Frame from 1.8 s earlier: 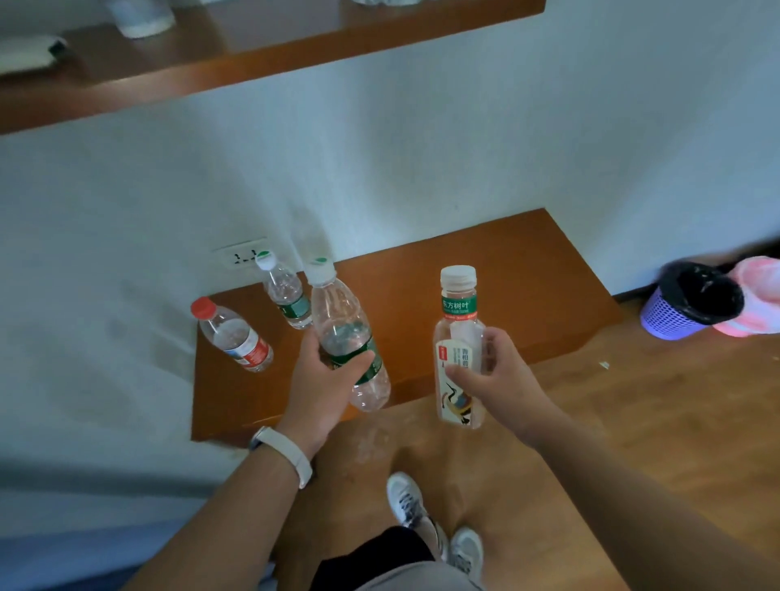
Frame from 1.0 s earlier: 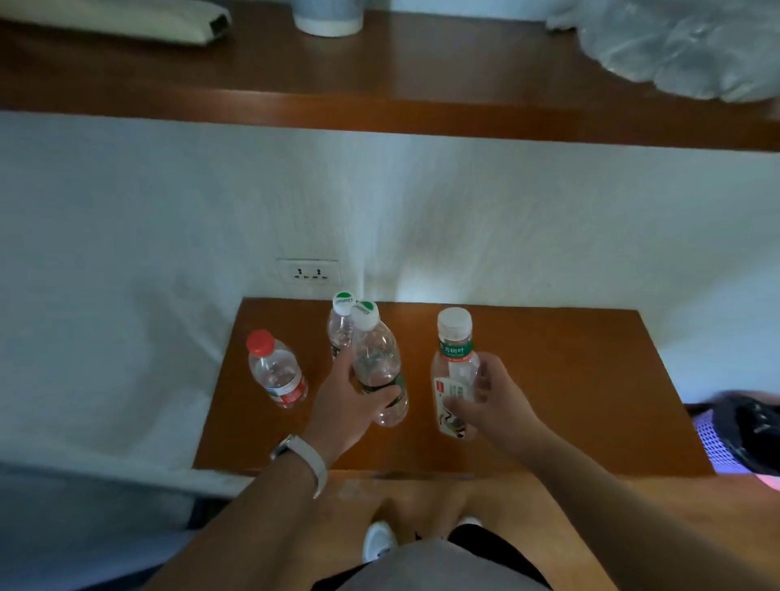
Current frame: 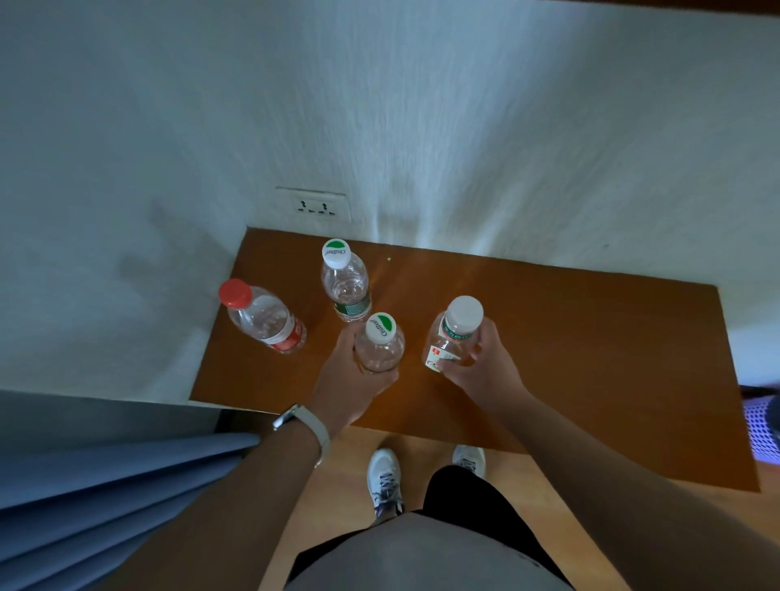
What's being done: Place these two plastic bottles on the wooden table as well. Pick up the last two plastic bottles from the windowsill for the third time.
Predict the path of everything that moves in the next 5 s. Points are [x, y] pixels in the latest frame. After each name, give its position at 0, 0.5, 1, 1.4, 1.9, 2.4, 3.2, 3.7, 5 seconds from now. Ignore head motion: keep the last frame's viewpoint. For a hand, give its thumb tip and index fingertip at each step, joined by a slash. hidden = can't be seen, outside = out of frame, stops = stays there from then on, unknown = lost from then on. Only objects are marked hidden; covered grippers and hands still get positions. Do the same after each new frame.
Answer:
left hand: [401, 374]/[376, 329] [393, 382]/[360, 331] [361, 388]/[334, 349] [374, 462]/[322, 405] outside outside unknown
right hand: [434, 368]/[464, 318] [462, 376]/[486, 329] [507, 359]/[511, 309] [500, 398]/[471, 341] [403, 560]/[349, 483] outside unknown

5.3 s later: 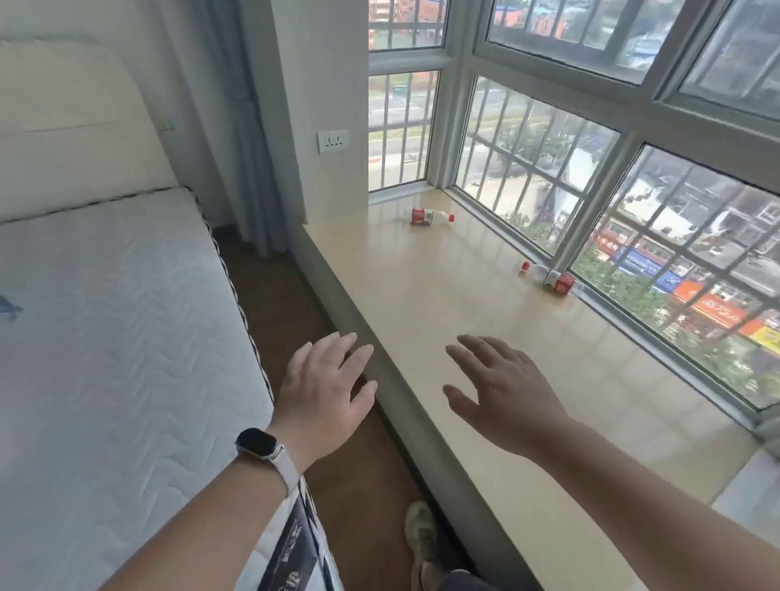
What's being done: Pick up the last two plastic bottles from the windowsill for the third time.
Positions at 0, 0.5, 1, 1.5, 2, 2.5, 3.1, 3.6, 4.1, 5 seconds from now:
red-capped water bottle: [429, 217] [429, 217] [429, 217] [429, 217] [429, 217] [429, 217] [429, 217] [429, 217] [428, 215] [458, 228]
red-capped water bottle: [550, 278] [550, 278] [550, 278] [550, 278] [550, 278] [550, 278] [550, 278] [550, 278] [554, 277] [513, 259]
left hand: [367, 385]/[362, 358] [410, 289]/[407, 269] [412, 245]/[410, 230] [352, 199]/[352, 191] [345, 183]/[349, 173] [378, 177]/[385, 168] [433, 194]/[441, 188] [438, 225]/[446, 217] [433, 224]/[441, 213] [465, 227]/[463, 218]
right hand: [448, 389]/[450, 351] [455, 293]/[455, 280] [455, 252]/[456, 239] [389, 208]/[396, 198] [386, 185]/[398, 178] [419, 186]/[431, 183] [470, 204]/[481, 203] [511, 258]/[525, 253] [538, 275]/[544, 268] [500, 253]/[513, 249]

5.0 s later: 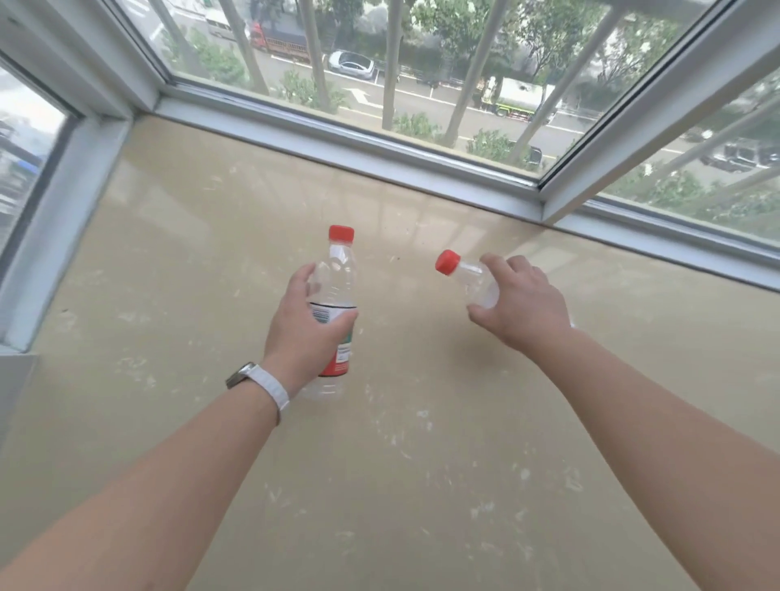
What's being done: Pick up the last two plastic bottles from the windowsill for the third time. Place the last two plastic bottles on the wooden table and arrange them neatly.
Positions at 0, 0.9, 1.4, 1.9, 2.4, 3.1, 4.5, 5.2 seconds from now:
red-capped water bottle: [333, 312] [394, 531] hidden hidden hidden hidden hidden hidden
red-capped water bottle: [502, 292] [612, 558] hidden hidden hidden hidden hidden hidden
left hand: [355, 313]/[317, 263] [455, 583]/[349, 394] unknown
right hand: [472, 306]/[483, 261] [596, 578]/[654, 468] unknown

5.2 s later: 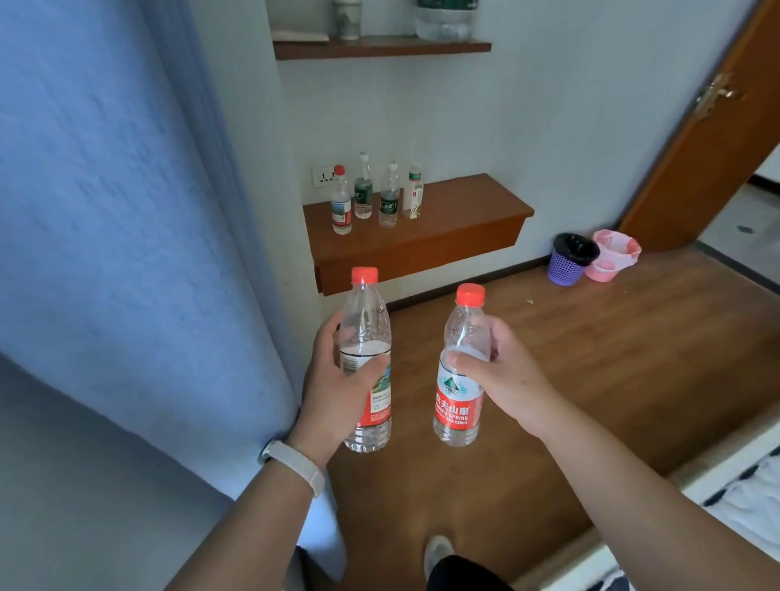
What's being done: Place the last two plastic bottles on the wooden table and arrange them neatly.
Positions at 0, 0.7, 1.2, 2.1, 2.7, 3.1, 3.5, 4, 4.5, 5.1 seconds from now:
red-capped water bottle: [366, 361] [426, 254] [492, 194] [453, 144] [453, 139] [457, 141] [447, 150] [443, 150] [440, 160] [438, 164]
red-capped water bottle: [462, 366] [506, 248] [559, 198] [495, 147] [485, 133] [490, 133] [474, 141] [467, 141] [459, 154] [456, 157]
left hand: [384, 355]/[353, 313] [440, 244]/[412, 218] [504, 184]/[480, 165] [459, 135]/[447, 130] [459, 135]/[447, 127] [463, 138]/[448, 130] [453, 151]/[439, 144] [452, 150]/[434, 146] [451, 165]/[439, 159] [451, 165]/[435, 167]
right hand: [446, 356]/[461, 321] [494, 239]/[506, 221] [549, 190]/[561, 178] [488, 142]/[496, 138] [479, 129]/[484, 124] [485, 130]/[486, 129] [471, 144]/[469, 138] [463, 148]/[463, 134] [459, 164]/[457, 154] [457, 167]/[456, 155]

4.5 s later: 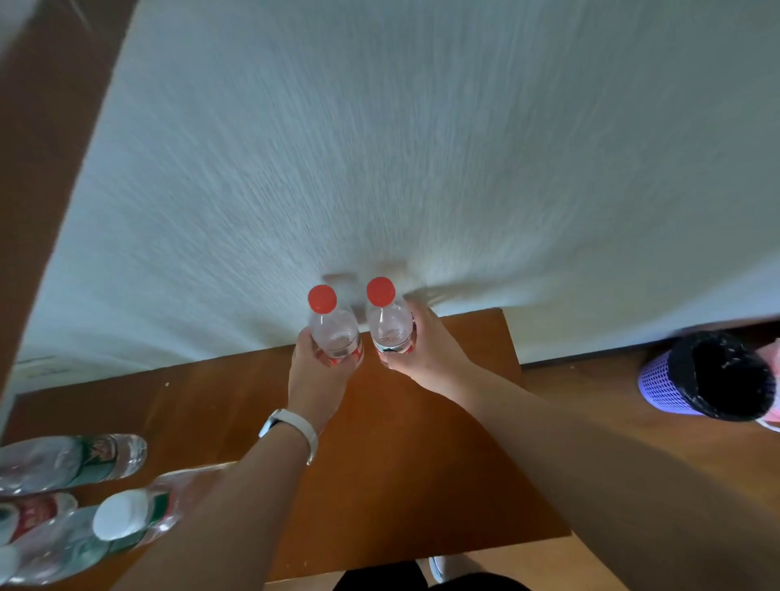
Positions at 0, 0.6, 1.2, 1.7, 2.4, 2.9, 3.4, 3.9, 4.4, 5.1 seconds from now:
clear bottle with green label: [61, 546] [61, 546] [61, 546] [61, 546] [61, 546] [61, 546] [61, 546] [61, 546] [61, 546] [86, 518]
left hand: [361, 350]/[331, 327] [365, 345]/[323, 339] [368, 349]/[337, 326] [371, 343]/[337, 320] [334, 395]/[304, 361] [310, 459]/[282, 412] [179, 559]/[143, 511] outside outside/[18, 560] [100, 530]/[73, 493]
right hand: [380, 355]/[391, 307] [380, 351]/[393, 305] [379, 356]/[390, 308] [383, 355]/[391, 309] [412, 379]/[414, 333] [368, 462]/[359, 402] [256, 549]/[243, 480] outside/[136, 568] [154, 584]/[172, 498] [154, 532]/[161, 472]

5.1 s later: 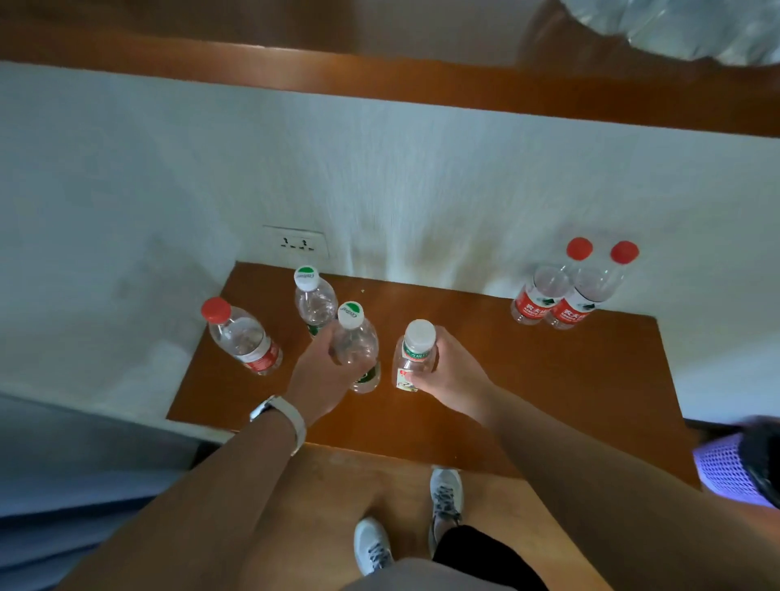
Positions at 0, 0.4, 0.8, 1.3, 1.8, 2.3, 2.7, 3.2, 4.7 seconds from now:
clear bottle with green label: [356, 349] [422, 291] [450, 270] stops
white-capped tea bottle: [414, 356] [486, 298] [499, 282] [488, 278] [494, 280] stops
red-capped water bottle: [244, 338] [244, 338] [244, 338] [244, 338] [244, 338] [244, 338] [244, 338] [244, 338] [233, 316]
left hand: [375, 358]/[354, 326] [440, 300]/[418, 276] [467, 277]/[450, 248] [469, 278]/[446, 245] [462, 283]/[435, 248] [432, 324]/[420, 284] [365, 385]/[355, 344] [254, 406]/[237, 367] [236, 285]/[229, 271]
right hand: [402, 377]/[413, 336] [480, 314]/[493, 284] [491, 293]/[504, 261] [489, 291]/[496, 260] [501, 297]/[510, 261] [495, 315]/[504, 290] [414, 360]/[421, 324] [330, 378]/[338, 337] [306, 295]/[318, 267]

